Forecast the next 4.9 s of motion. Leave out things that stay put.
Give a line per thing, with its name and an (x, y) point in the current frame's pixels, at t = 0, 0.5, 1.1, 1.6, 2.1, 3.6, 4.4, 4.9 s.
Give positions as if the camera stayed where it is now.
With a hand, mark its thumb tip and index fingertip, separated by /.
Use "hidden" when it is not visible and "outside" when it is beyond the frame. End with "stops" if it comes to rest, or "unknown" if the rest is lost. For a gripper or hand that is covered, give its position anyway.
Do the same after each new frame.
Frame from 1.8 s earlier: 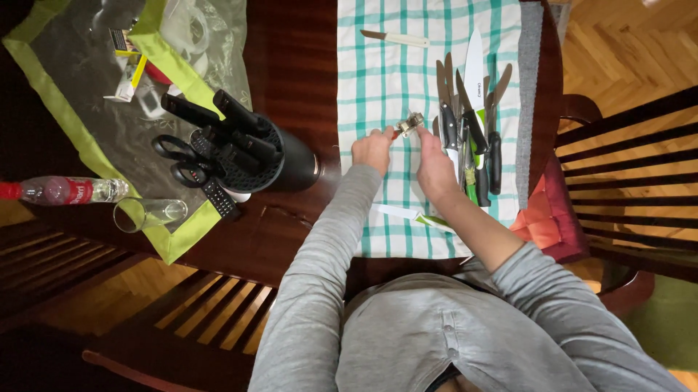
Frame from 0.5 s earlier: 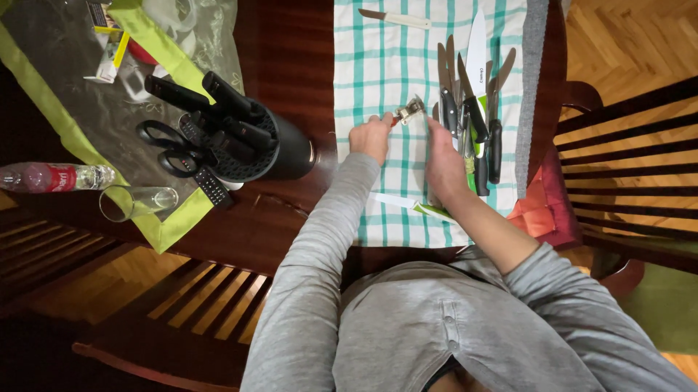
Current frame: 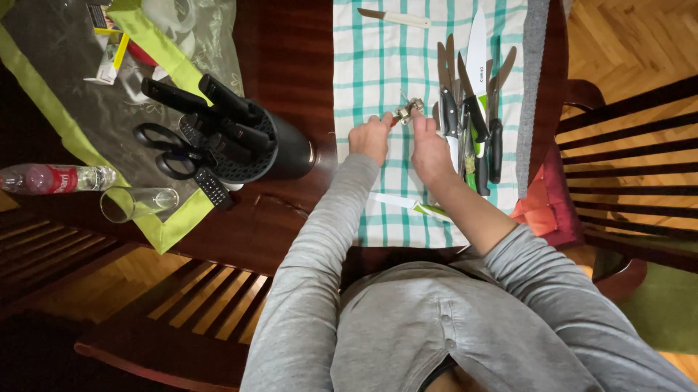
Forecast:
orange-handled paring knife: (416, 113) (421, 127) (420, 114) (414, 115) (422, 128) (418, 121) (415, 112) (419, 123)
right hand: (425, 147)/(413, 112) (435, 163)/(420, 127) (430, 150)/(421, 115) (427, 150)/(416, 116) (436, 167)/(424, 132) (431, 158)/(420, 124) (426, 149)/(414, 114) (433, 160)/(419, 125)

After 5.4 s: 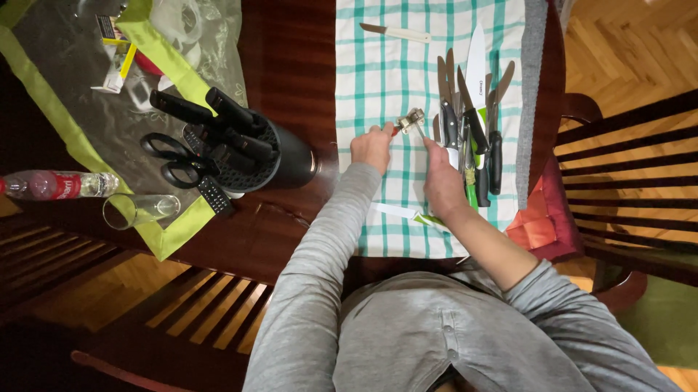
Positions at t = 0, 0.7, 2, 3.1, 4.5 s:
orange-handled paring knife: (423, 137) (413, 120) (414, 117) (423, 138) (424, 138)
right hand: (436, 175)/(424, 141) (425, 155)/(413, 121) (424, 154)/(414, 118) (437, 176)/(426, 141) (436, 182)/(425, 142)

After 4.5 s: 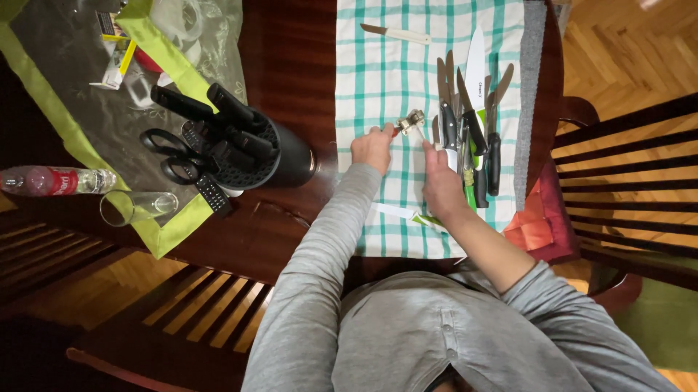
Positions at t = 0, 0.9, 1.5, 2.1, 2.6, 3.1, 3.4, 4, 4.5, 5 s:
orange-handled paring knife: (423, 138) (413, 119) (422, 139) (418, 123) (413, 121) (422, 137) (423, 132) (414, 122) (422, 138) (420, 126)
right hand: (435, 182)/(425, 142) (423, 155)/(413, 120) (438, 178)/(426, 142) (429, 163)/(417, 126) (424, 156)/(414, 121) (435, 178)/(425, 141) (432, 168)/(422, 133) (422, 155)/(413, 122) (434, 179)/(424, 143) (431, 161)/(419, 128)

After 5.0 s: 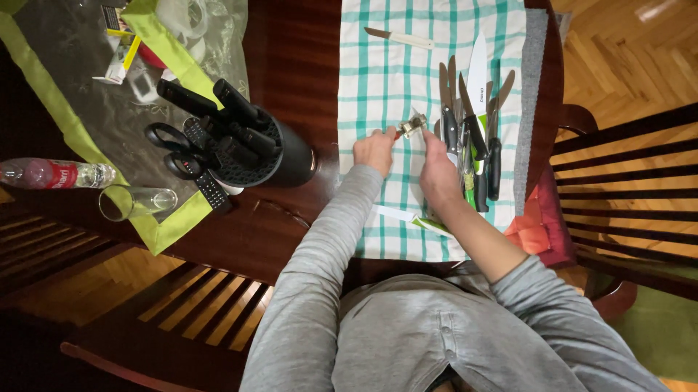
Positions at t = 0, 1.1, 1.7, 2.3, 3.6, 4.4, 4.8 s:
orange-handled paring knife: (423, 130) (425, 141) (421, 57) (395, 20) (399, 28) stops
white-handled paring knife: hidden hidden (433, 184) (433, 184) (440, 171) (426, 140) (422, 133)
right hand: (433, 164)/(422, 131) (437, 180)/(427, 144) (434, 73)/(428, 61) (417, 29)/(405, 20) (427, 196)/(438, 193) (429, 163)/(426, 141) (428, 156)/(420, 132)

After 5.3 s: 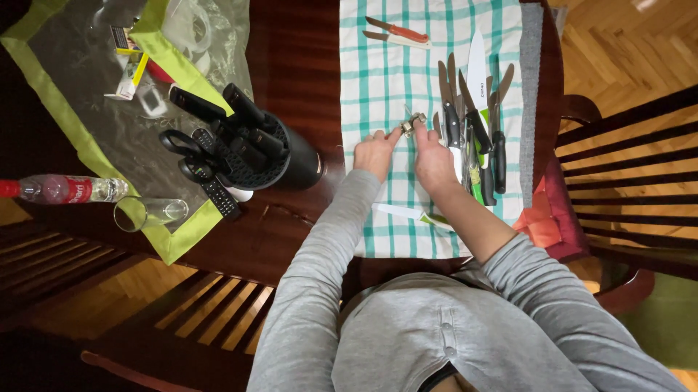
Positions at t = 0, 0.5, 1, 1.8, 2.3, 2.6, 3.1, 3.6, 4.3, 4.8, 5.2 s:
white-handled paring knife: (416, 123) (422, 135) (430, 145) (415, 124) (430, 145) (428, 138) (414, 120) (415, 124) (430, 144) (415, 121) (416, 125)
right hand: (426, 152)/(415, 124) (433, 164)/(421, 133) (443, 180)/(431, 147) (427, 152)/(416, 123) (442, 178)/(429, 147) (436, 169)/(426, 139) (427, 152)/(414, 121) (428, 154)/(415, 125) (443, 183)/(431, 145) (427, 154)/(415, 123) (429, 155)/(415, 124)

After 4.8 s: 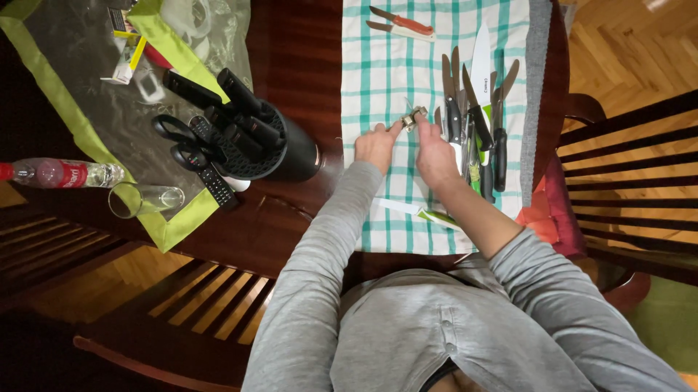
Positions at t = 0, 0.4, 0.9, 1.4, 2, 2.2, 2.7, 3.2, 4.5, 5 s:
white-handled paring knife: (417, 115) (418, 119) (431, 145) (417, 120) (420, 123) (424, 129) (431, 140) (418, 115) (425, 126) (417, 114)
right hand: (427, 149)/(416, 116) (429, 150)/(417, 118) (447, 181)/(434, 146) (431, 156)/(417, 120) (434, 158)/(419, 121) (438, 166)/(424, 128) (444, 183)/(433, 142) (429, 151)/(416, 115) (438, 162)/(424, 125) (428, 147)/(416, 114)

